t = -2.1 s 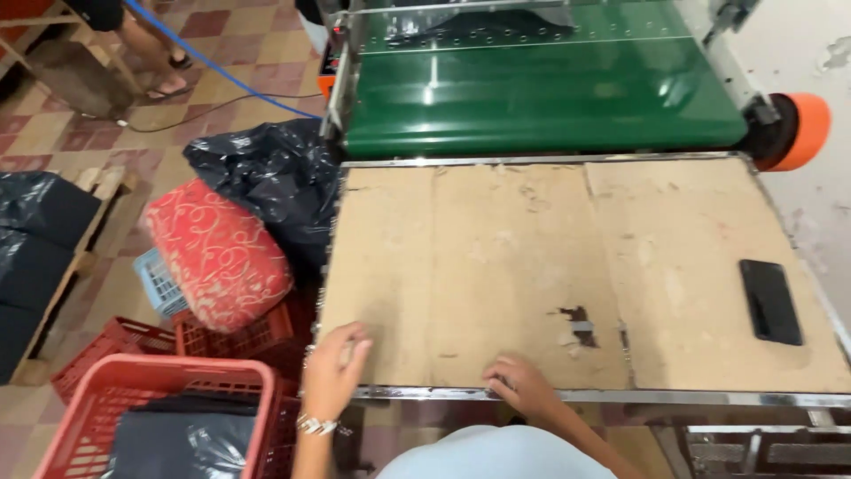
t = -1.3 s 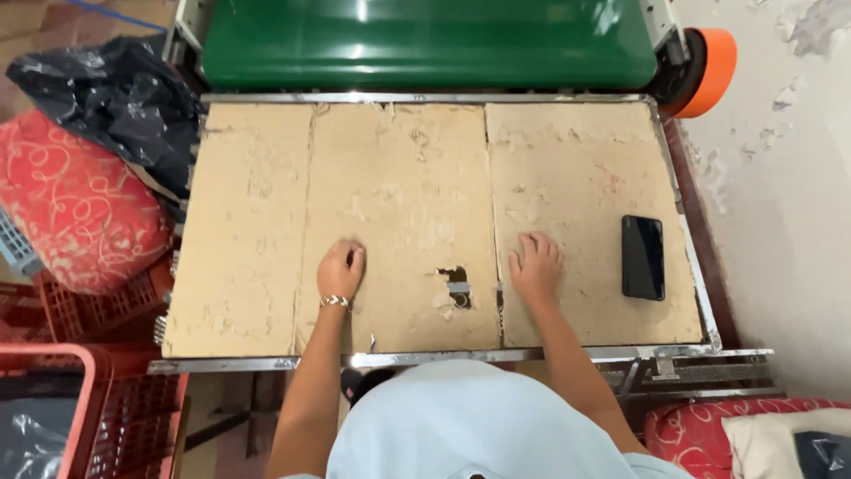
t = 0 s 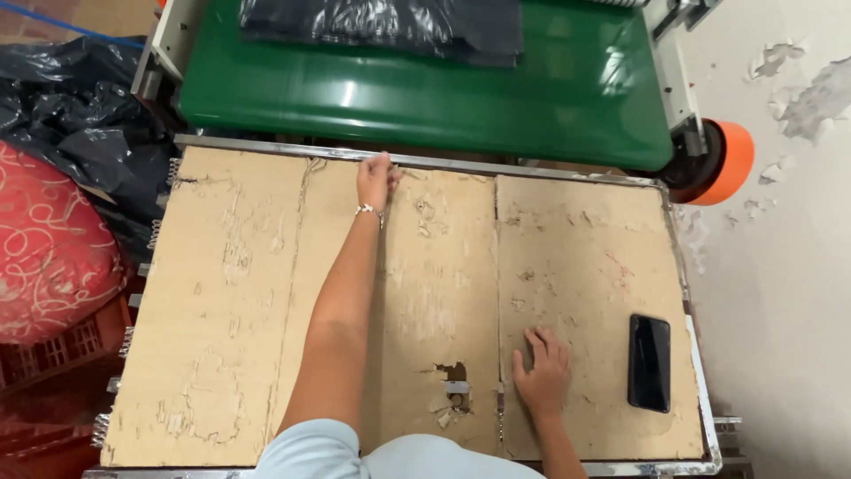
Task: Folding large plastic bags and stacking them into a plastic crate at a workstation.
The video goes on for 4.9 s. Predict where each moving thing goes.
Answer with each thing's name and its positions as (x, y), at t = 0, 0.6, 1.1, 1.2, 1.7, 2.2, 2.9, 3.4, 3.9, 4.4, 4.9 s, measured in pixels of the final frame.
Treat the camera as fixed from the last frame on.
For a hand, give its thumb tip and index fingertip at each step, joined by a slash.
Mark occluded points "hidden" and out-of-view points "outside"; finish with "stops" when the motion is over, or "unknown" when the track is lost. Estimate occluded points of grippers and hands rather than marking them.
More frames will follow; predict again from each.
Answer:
large black plastic bag: (383, 27) (363, 163) (345, 392) (345, 435) (402, 279) (382, 277) (397, 342) (393, 330) (395, 316) (400, 328) (404, 344)
left hand: (386, 152)/(385, 163) (305, 212)/(313, 209) outside outside (258, 183)/(243, 145) (203, 362)/(197, 365) (194, 400)/(197, 388) (177, 361)/(169, 384) (174, 347)/(184, 348) (192, 374)/(190, 390) (196, 424)/(193, 431)
right hand: (518, 351)/(527, 334) (517, 308)/(537, 287) (560, 345)/(545, 324) (561, 416)/(548, 411) (589, 257)/(599, 236) (533, 322)/(547, 313) (548, 373)/(554, 374) (561, 362)/(570, 373) (565, 367)/(576, 371) (571, 357)/(581, 366) (579, 409)/(586, 400)

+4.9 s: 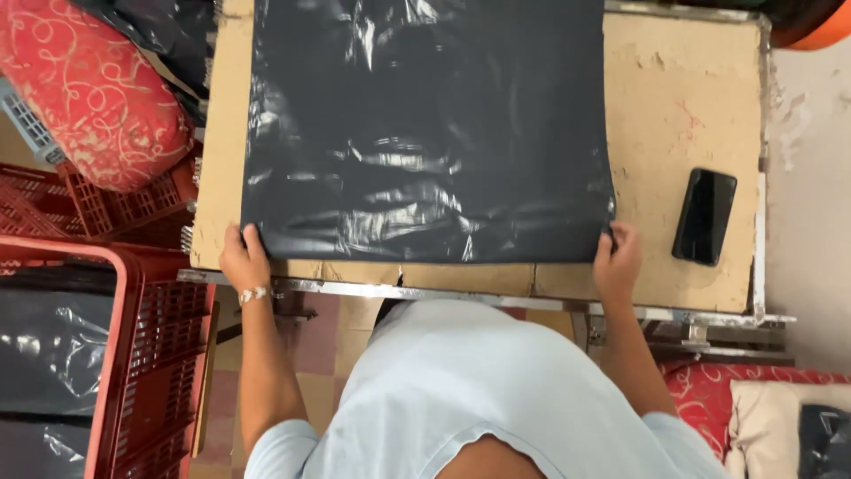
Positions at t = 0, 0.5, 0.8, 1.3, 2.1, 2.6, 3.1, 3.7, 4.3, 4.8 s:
large black plastic bag: (428, 120) (430, 105) (430, 95) (429, 84) (425, 123) (419, 133) (425, 140) (416, 106) (419, 150) (417, 150)
left hand: (251, 223)/(250, 231) (387, 240)/(377, 203) (392, 181)/(373, 130) (397, 59)/(379, 17) (331, 56)/(304, 69) (233, 61)/(224, 35) (320, 44)/(316, 16) (222, 8)/(220, 9) (274, 217)/(273, 203) (400, 195)/(387, 156)
right hand: (607, 231)/(616, 223) (467, 247)/(467, 218) (450, 176)/(459, 135) (521, 24)/outside (598, 42)/(578, 52) (596, 67)/(576, 68) (532, 52)/(534, 26) (603, 12)/outside (565, 195)/(560, 193) (410, 195)/(416, 153)

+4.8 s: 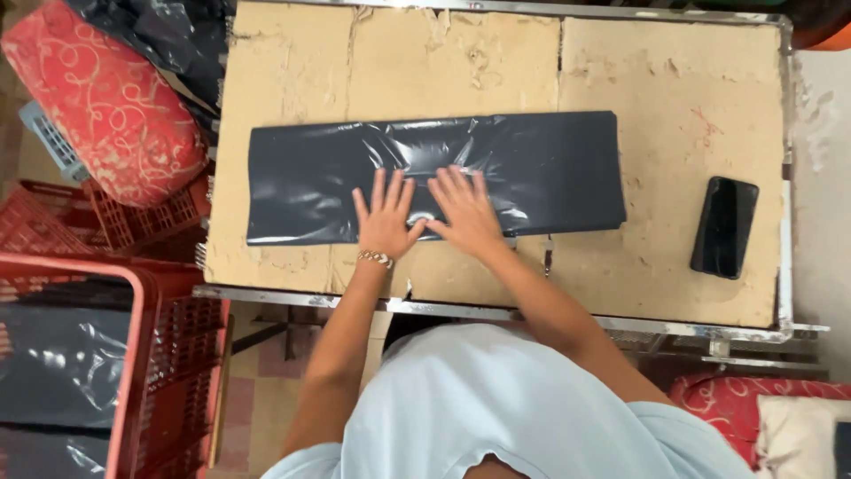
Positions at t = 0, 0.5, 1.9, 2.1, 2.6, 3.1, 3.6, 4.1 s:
large black plastic bag: (436, 177) (427, 173) (512, 193) (522, 197) (521, 196) (416, 222) outside outside
left hand: (420, 220)/(407, 183) (433, 169)/(423, 129) (431, 168)/(423, 187) (434, 178)/(425, 182) (501, 152)/(485, 124) (351, 242)/(341, 217) outside outside
right hand: (430, 221)/(435, 180) (430, 161)/(438, 122) (515, 258)/(500, 253) (498, 270)/(496, 258) (499, 272)/(501, 266) (459, 238)/(469, 220) (35, 422)/(18, 406) (96, 454)/(89, 450)

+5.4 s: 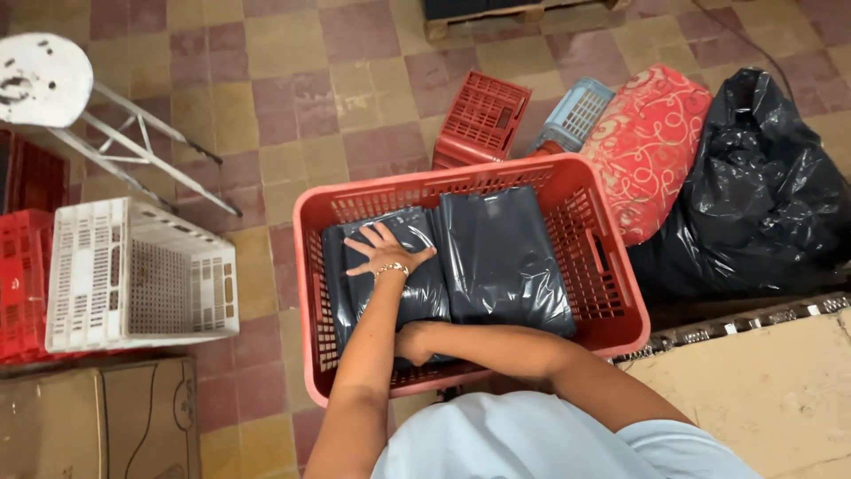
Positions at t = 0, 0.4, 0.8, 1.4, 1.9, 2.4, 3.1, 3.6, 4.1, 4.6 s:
large black plastic bag: (386, 279) (395, 286) (403, 304) (508, 328) hidden hidden hidden hidden hidden hidden
left hand: (435, 252)/(377, 225) (442, 251)/(381, 225) (444, 253)/(402, 229) outside outside outside outside outside outside outside
right hand: (414, 364)/(410, 355) (407, 366)/(395, 360) (555, 400)/(543, 393) outside outside outside outside outside outside outside

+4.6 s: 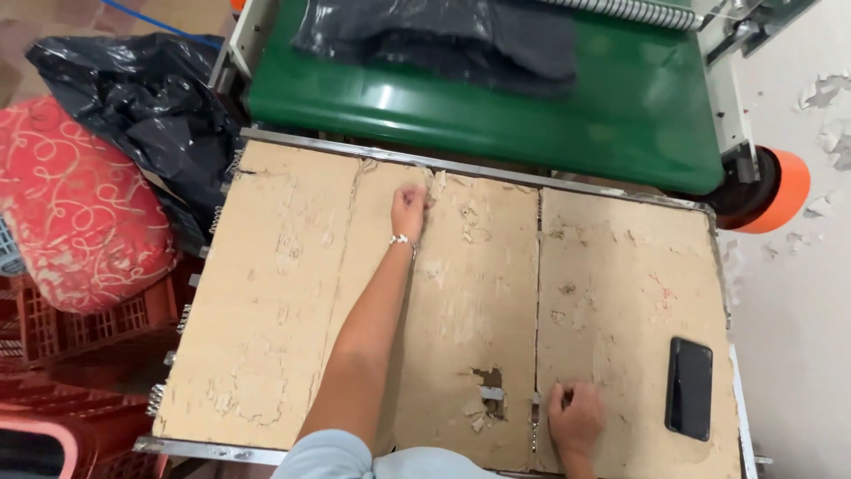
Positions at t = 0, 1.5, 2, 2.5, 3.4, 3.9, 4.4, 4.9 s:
large black plastic bag: (436, 37) (406, 437) (425, 232) (417, 263) (406, 300) (414, 300) (410, 268) (407, 261)
left hand: (422, 184)/(418, 192) outside (282, 269)/(245, 228) (222, 337)/(216, 347) (219, 375)/(218, 371) (225, 409)/(194, 417) (353, 334)/(335, 296) (382, 233)/(372, 199)
right hand: (560, 386)/(566, 394) outside (568, 315)/(577, 309) (579, 369)/(595, 357) (574, 413)/(575, 411) (559, 442)/(577, 442) (464, 331)/(488, 302) (471, 231)/(492, 204)

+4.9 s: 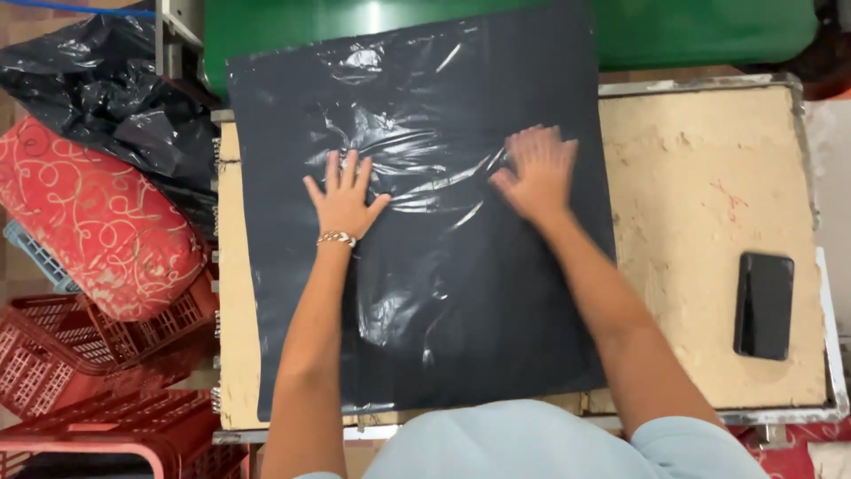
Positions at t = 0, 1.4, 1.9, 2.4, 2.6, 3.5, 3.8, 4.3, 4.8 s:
large black plastic bag: (425, 220) (435, 253) (441, 255) (444, 275) (446, 295) (444, 287) (448, 286) (458, 288) (479, 329)
left hand: (391, 198)/(372, 161) (242, 173)/(230, 164) (296, 176)/(287, 155) (221, 224)/(230, 231) (247, 322)/(257, 317) (367, 321)/(341, 286) (446, 283)/(435, 244) (364, 363)/(344, 306) (435, 373)/(426, 363)
right hand: (490, 176)/(510, 137) (588, 147)/(567, 132) (547, 149)/(544, 124) (644, 182)/(640, 192) (626, 296)/(623, 304) (501, 321)/(530, 279) (442, 290)/(457, 248) (534, 276)/(584, 240) (404, 413)/(404, 384)

